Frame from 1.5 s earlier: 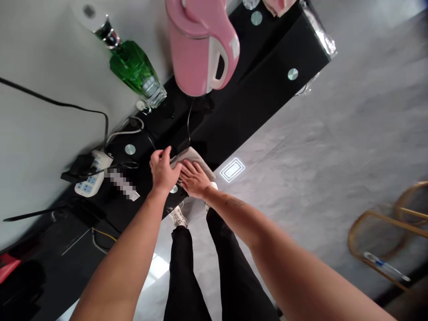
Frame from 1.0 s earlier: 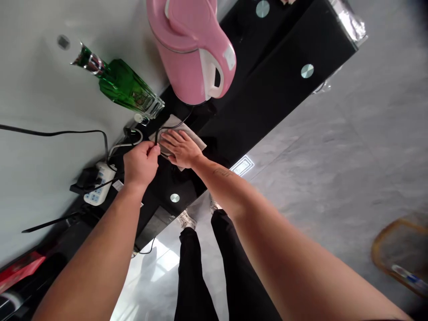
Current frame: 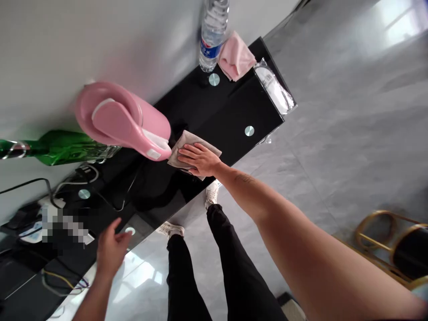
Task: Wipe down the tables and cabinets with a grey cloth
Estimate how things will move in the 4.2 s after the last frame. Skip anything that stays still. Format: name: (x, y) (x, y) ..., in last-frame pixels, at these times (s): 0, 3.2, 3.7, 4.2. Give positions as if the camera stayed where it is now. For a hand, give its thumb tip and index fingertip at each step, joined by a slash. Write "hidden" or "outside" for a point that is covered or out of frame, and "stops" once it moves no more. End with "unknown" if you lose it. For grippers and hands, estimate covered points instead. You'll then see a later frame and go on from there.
grey cloth with black trim: (193, 153) (178, 185) (222, 128) (263, 120)
right hand: (189, 168)/(177, 155) (177, 198)/(166, 188) (221, 143)/(213, 129) (255, 126)/(262, 112)

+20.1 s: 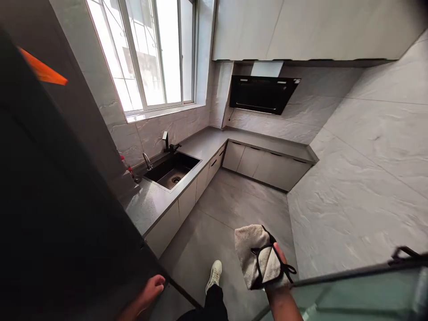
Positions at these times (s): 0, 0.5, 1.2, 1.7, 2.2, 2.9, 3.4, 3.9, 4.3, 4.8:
grey cloth with black trim: (259, 256) (211, 178) (186, 138) (186, 137) (184, 134) (181, 140) (182, 138) (184, 143) (182, 146) (181, 147)
left hand: (171, 287)/(168, 284) (182, 242)/(181, 242) (181, 169)/(181, 171) (186, 144)/(181, 143) (186, 138)/(185, 133) (178, 133)/(178, 136) (180, 133)/(180, 136) (181, 143)/(181, 144) (179, 142)/(180, 141) (182, 148)/(178, 146)

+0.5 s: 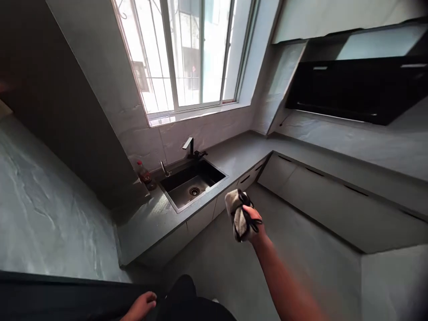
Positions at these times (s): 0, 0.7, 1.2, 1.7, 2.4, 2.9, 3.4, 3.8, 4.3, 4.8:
grey cloth with black trim: (212, 247) (206, 155) (209, 151) (208, 146) (203, 153) (204, 151) (204, 158) (202, 161) (201, 161) (198, 165)
left hand: (160, 306)/(161, 302) (193, 192)/(193, 192) (208, 159)/(203, 156) (209, 152)/(209, 145) (200, 145)/(199, 148) (202, 145)/(201, 150) (201, 158)/(200, 159) (198, 156)/(199, 157) (202, 163)/(198, 159) (198, 165)/(198, 164)

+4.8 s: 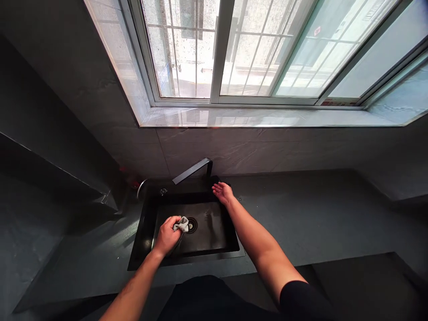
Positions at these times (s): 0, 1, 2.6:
grey cloth with black trim: (181, 226) (176, 214) (179, 211)
left hand: (181, 226)/(184, 222) (179, 218)/(176, 206) (175, 230)/(173, 225)
right hand: (218, 183)/(218, 184) (183, 218)/(183, 218) (188, 207)/(183, 206)

